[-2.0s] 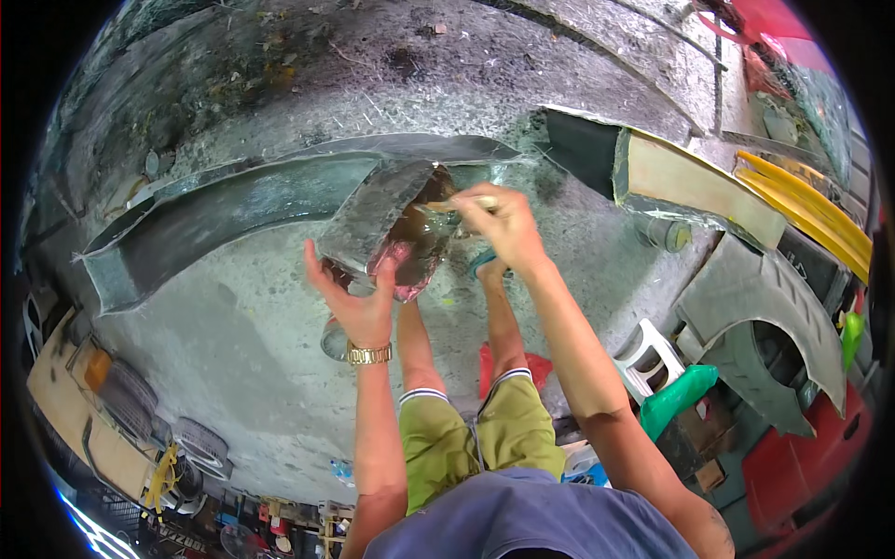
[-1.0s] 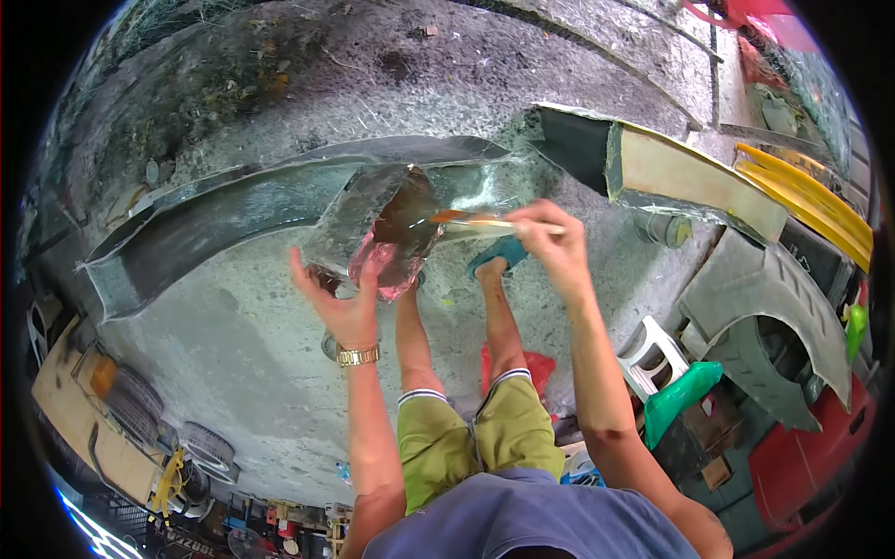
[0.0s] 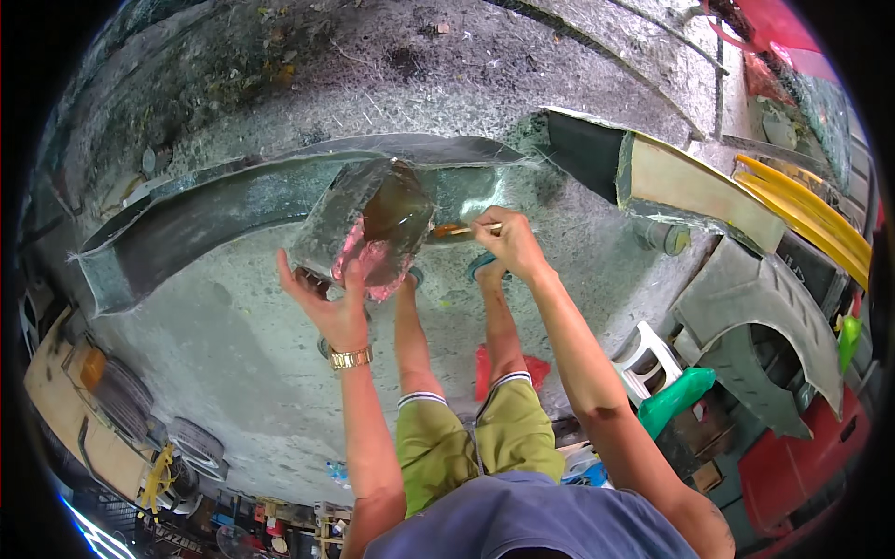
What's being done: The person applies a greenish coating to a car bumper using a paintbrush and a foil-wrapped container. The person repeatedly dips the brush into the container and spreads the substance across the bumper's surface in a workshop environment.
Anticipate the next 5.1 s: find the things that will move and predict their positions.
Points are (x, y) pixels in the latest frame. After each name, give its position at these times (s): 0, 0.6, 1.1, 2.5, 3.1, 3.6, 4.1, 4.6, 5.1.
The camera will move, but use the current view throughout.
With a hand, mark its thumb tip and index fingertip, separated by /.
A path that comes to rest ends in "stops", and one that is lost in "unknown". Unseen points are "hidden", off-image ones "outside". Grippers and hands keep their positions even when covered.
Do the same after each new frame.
foil-wrapped container: (365, 228) (358, 233) (366, 231) (355, 234) (366, 231) (375, 230) (386, 235) (419, 234) (422, 222)
wooden-handled paintbrush: (466, 229) (481, 223) (490, 213) (527, 198) (520, 200) (534, 202) (513, 186) (570, 197) (521, 215)
left hand: (353, 263)/(282, 251) (345, 270)/(274, 258) (342, 270)/(273, 255) (334, 271)/(264, 260) (341, 269)/(274, 253) (351, 268)/(283, 247) (359, 269)/(285, 244) (395, 263)/(318, 236) (400, 252)/(328, 229)
right hand: (474, 226)/(476, 228) (494, 219)/(490, 221) (507, 205)/(504, 212) (544, 203)/(535, 207) (525, 213)/(525, 203) (536, 209)/(534, 198) (514, 199)/(511, 186) (578, 214)/(572, 202) (537, 222)/(524, 215)

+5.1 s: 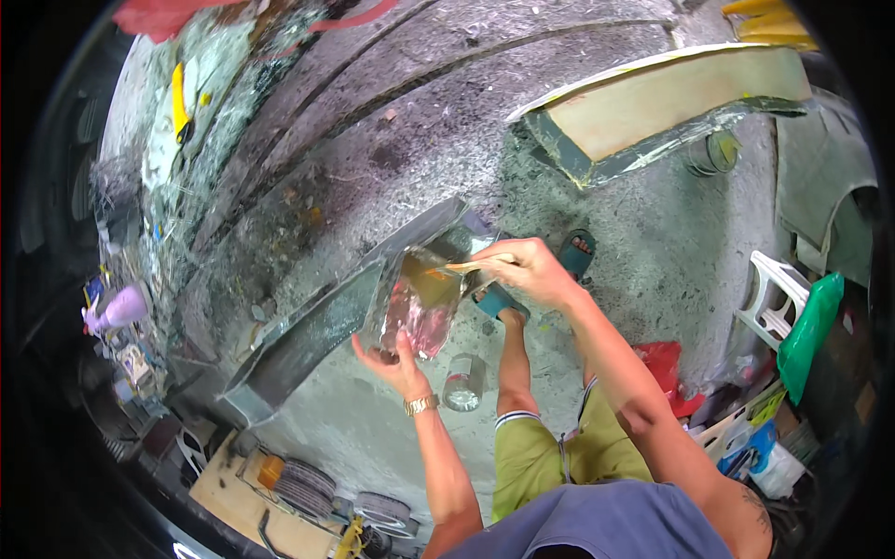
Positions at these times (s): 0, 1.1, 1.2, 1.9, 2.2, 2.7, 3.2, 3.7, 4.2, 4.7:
foil-wrapped container: (414, 302) (390, 314) (391, 314) (422, 290) (426, 291) (383, 299) (355, 279) (376, 278) (397, 260) (381, 266)
wooden-handled paintbrush: (468, 266) (485, 233) (483, 232) (489, 259) (465, 262) (487, 207) (491, 209) (500, 206) (459, 242) (483, 230)
left hand: (400, 332)/(353, 335) (369, 344)/(323, 341) (369, 344)/(323, 341) (400, 321)/(347, 314) (402, 320)/(351, 316) (366, 340)/(347, 326) (342, 326)/(322, 317) (367, 322)/(348, 315) (386, 301)/(344, 301) (371, 310)/(337, 312)
right hand: (484, 264)/(476, 261) (498, 235)/(490, 228) (497, 237)/(489, 230) (513, 265)/(505, 256) (473, 259)/(470, 253) (508, 204)/(500, 199) (508, 217)/(501, 209) (514, 207)/(509, 202) (477, 241)/(468, 230) (507, 222)/(497, 218)

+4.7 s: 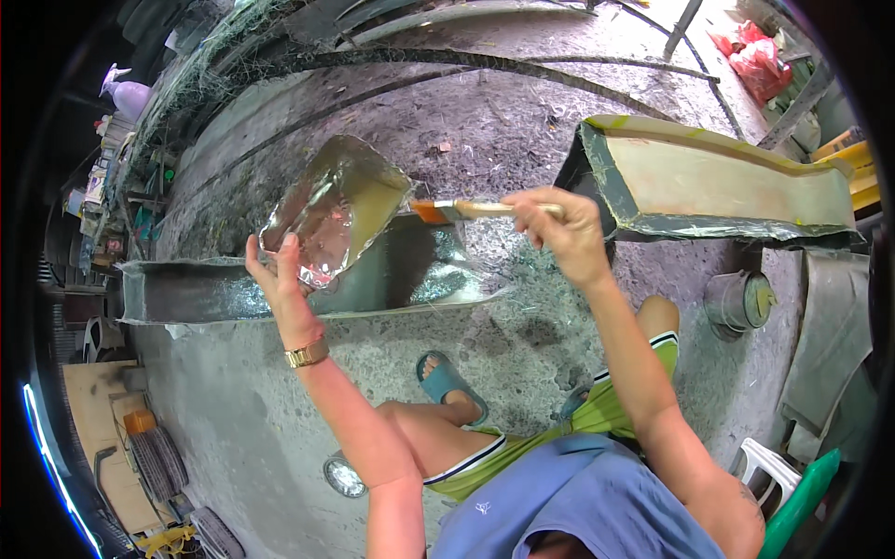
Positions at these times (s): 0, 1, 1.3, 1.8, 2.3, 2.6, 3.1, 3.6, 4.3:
foil-wrapped container: (336, 210) (292, 230) (291, 235) (283, 244) (293, 236) (290, 237) (294, 233) (291, 239) (277, 251)
wooden-handled paintbrush: (478, 210) (496, 265) (518, 242) (507, 237) (480, 221) (520, 201) (518, 233) (505, 228) (404, 238)
left hand: (288, 236)/(258, 234) (237, 268)/(248, 251) (238, 274)/(249, 252) (234, 287)/(236, 264) (243, 282)/(230, 270) (241, 279)/(220, 277) (250, 272)/(230, 269) (251, 278)/(230, 273) (246, 278)/(226, 281)
right hand: (514, 212)/(502, 203) (515, 271)/(506, 264) (543, 248)/(532, 243) (521, 242)/(516, 238) (503, 230)/(500, 219) (549, 205)/(543, 199) (537, 247)/(532, 233) (518, 234)/(510, 220) (429, 239)/(417, 231)

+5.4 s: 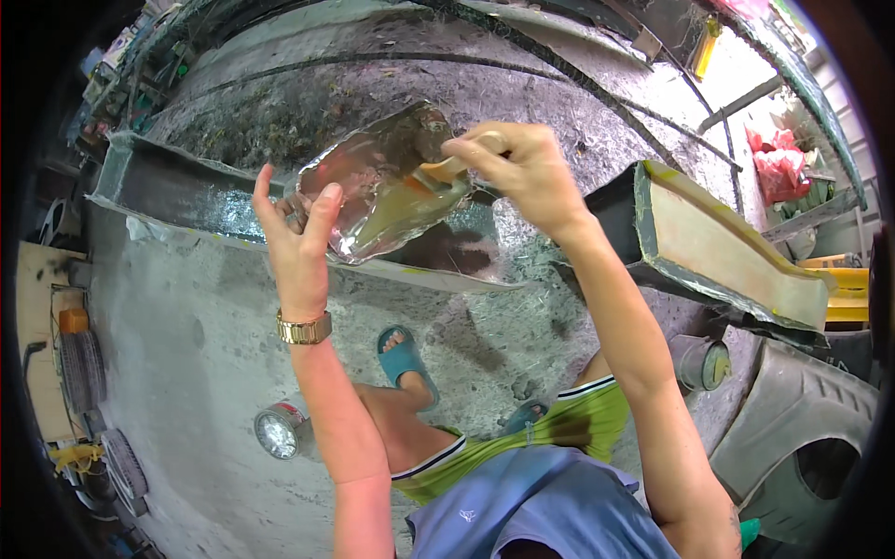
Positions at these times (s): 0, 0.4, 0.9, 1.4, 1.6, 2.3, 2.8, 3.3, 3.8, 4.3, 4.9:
foil-wrapped container: (380, 182) (343, 181) (367, 194) (347, 190) (352, 186) (378, 191) (346, 194) (311, 203) (359, 177) (321, 219) (303, 234)
wooden-handled paintbrush: (447, 168) (488, 254) (443, 173) (491, 229) (527, 237) (449, 179) (519, 234) (480, 265) (490, 135) (509, 209) (525, 255)
left hand: (332, 190)/(281, 166) (289, 192)/(240, 181) (332, 200)/(270, 164) (298, 193)/(252, 174) (300, 192)/(257, 173) (329, 192)/(279, 162) (277, 193)/(268, 172) (247, 190)/(240, 181) (321, 200)/(270, 155) (278, 225)/(230, 204) (229, 232)/(232, 218)
right hand: (459, 149)/(461, 157) (508, 261)/(503, 253) (440, 161)/(444, 165) (524, 205)/(515, 219) (552, 222)/(544, 231) (455, 181)/(450, 176) (553, 230)/(541, 229) (497, 256)/(494, 262) (537, 137)/(528, 135) (549, 193)/(535, 204) (543, 261)/(533, 263)

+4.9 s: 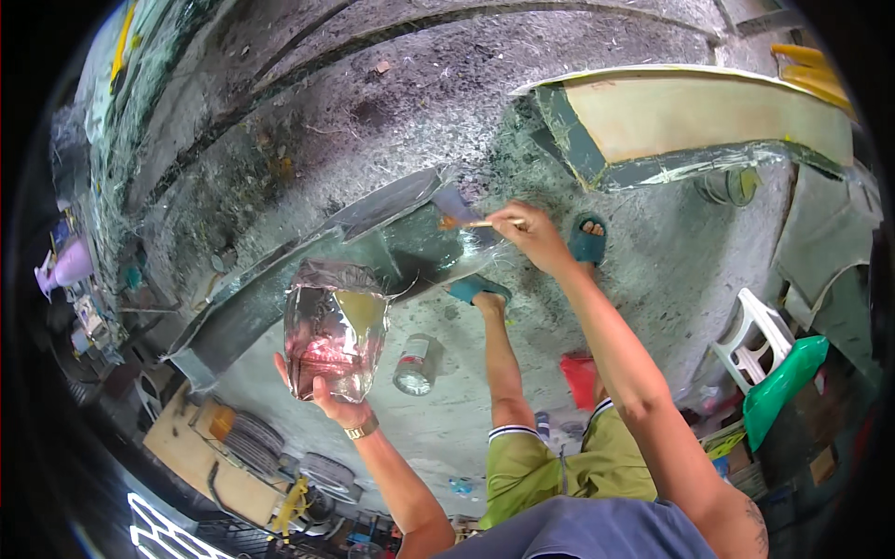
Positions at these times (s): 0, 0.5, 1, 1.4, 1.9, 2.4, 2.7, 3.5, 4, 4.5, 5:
foil-wrapped container: (337, 328) (325, 320) (318, 310) (313, 302) (318, 311) (318, 316) (319, 319) (363, 282) (345, 298) (336, 304) (359, 296)
wooden-handled paintbrush: (478, 224) (483, 235) (458, 201) (457, 204) (459, 205) (473, 201) (461, 216) (395, 257) (466, 261) (465, 259) (518, 235)
right hand: (495, 222)/(490, 221) (489, 221)/(487, 220) (470, 200)/(466, 201) (470, 198)/(466, 201) (473, 205)/(468, 203) (488, 214)/(476, 200) (486, 236)/(464, 221) (415, 274)/(411, 255) (480, 247)/(483, 246) (474, 247)/(478, 246) (528, 222)/(534, 226)

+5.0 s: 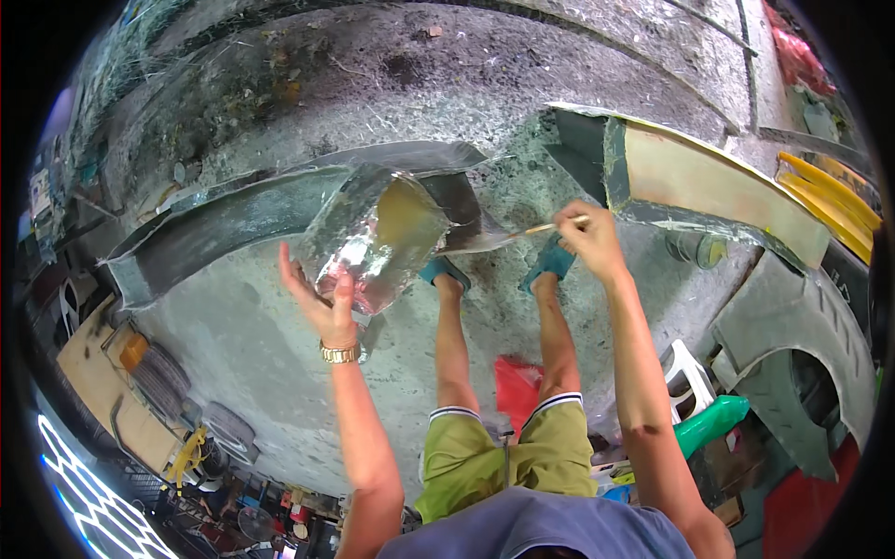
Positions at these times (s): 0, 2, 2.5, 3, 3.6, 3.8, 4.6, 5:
foil-wrapped container: (372, 238) (362, 248) (349, 256) (344, 262) (337, 261) (334, 264) (355, 250) (357, 255)
wooden-handled paintbrush: (540, 229) (496, 237) (486, 237) (515, 201) (478, 213) (482, 212) (414, 243) (502, 219)
left hand: (348, 274)/(284, 246) (329, 295)/(266, 260) (318, 303)/(260, 271) (315, 306)/(259, 278) (306, 306)/(254, 279) (305, 309)/(256, 282) (349, 289)/(279, 263) (344, 287)/(276, 273)
right hand: (554, 222)/(556, 227) (509, 231)/(509, 231) (494, 237)/(498, 233) (519, 200)/(524, 202) (475, 218)/(480, 214) (477, 205)/(489, 207) (418, 257)/(418, 244) (526, 206)/(523, 209)

